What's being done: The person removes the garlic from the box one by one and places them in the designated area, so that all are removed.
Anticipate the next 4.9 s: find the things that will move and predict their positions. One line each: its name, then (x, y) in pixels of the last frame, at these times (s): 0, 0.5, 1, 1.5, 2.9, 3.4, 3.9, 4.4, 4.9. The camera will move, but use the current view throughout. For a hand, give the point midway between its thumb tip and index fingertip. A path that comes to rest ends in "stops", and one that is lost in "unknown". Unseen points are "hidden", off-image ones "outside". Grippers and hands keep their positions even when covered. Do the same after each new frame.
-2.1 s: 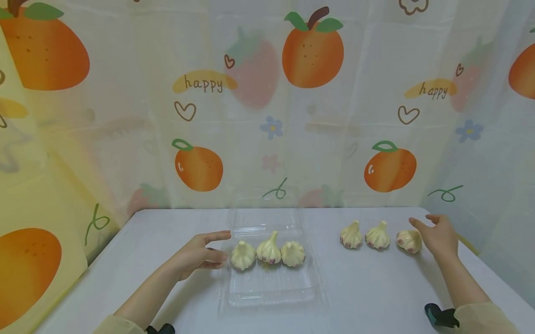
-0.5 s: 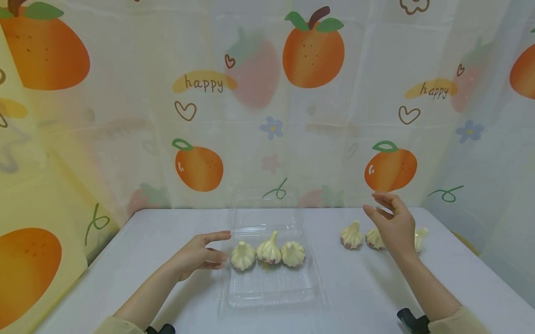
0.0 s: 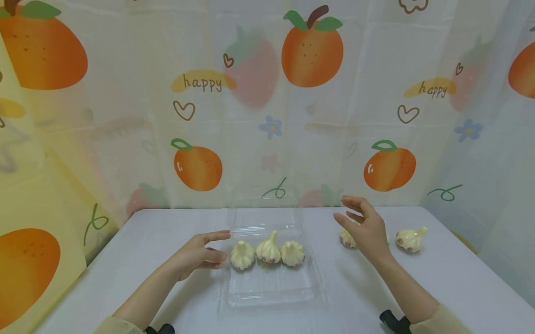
right hand: (332, 208) (304, 219) (288, 226) (280, 233) (280, 246) (283, 250) (285, 254) stops

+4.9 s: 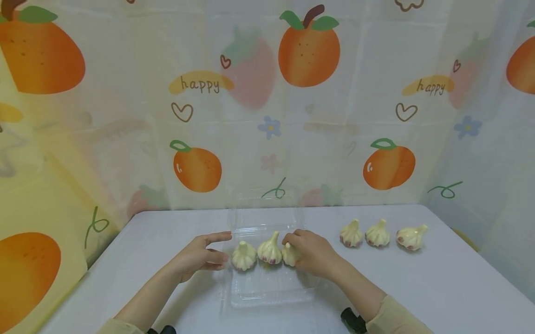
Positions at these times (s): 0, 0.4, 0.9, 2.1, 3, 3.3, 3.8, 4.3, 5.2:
white garlic bulb: (292, 254) (292, 254) (292, 250) (297, 240) (307, 237) (313, 237) (323, 237) (335, 238) (352, 245)
right hand: (287, 254) (288, 254) (287, 251) (292, 242) (301, 238) (308, 238) (318, 238) (330, 239) (346, 247)

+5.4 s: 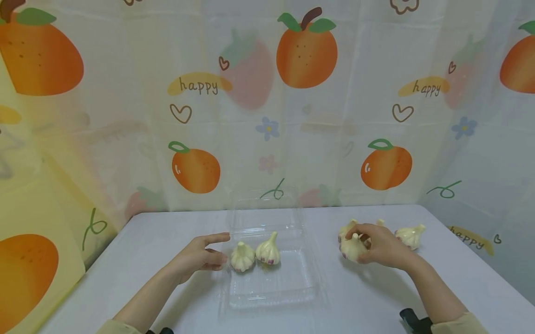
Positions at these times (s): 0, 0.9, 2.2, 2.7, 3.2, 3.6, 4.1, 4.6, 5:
white garlic bulb: (353, 248) (359, 255) (359, 257) stops
right hand: (346, 249) (353, 257) (352, 260) (350, 260) (349, 260) (346, 245) (338, 225) (320, 224) (305, 227)

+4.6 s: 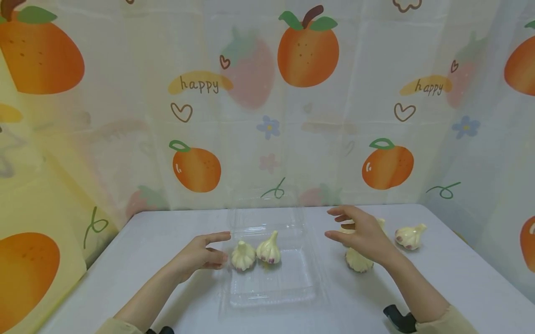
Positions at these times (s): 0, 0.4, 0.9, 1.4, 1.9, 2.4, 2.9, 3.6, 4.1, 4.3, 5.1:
right hand: (321, 224) (306, 227) (282, 235) (268, 239) (262, 240) (262, 244) (261, 247) (263, 251) stops

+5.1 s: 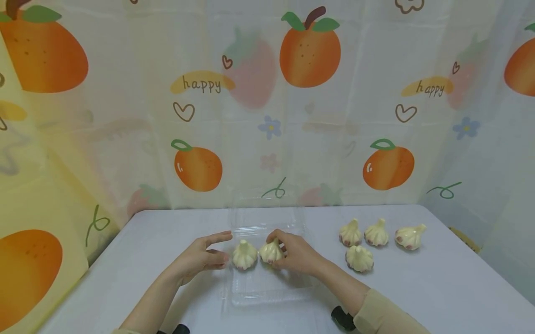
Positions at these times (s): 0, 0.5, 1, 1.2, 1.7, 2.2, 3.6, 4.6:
white garlic bulb: (272, 252) (273, 252) (273, 248) (272, 246) (279, 236) (292, 226) (351, 217) (382, 233)
right hand: (264, 254) (269, 252) (268, 249) (268, 246) (278, 237) (290, 225) (349, 218) (379, 233)

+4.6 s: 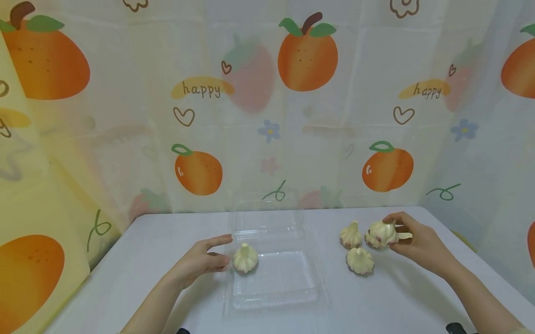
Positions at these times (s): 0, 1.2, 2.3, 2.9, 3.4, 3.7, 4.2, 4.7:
white garlic bulb: (381, 235) (391, 251) (388, 256) stops
right hand: (379, 235) (386, 253) (386, 255) (387, 257) (389, 252) (388, 240) (364, 225) (328, 223)

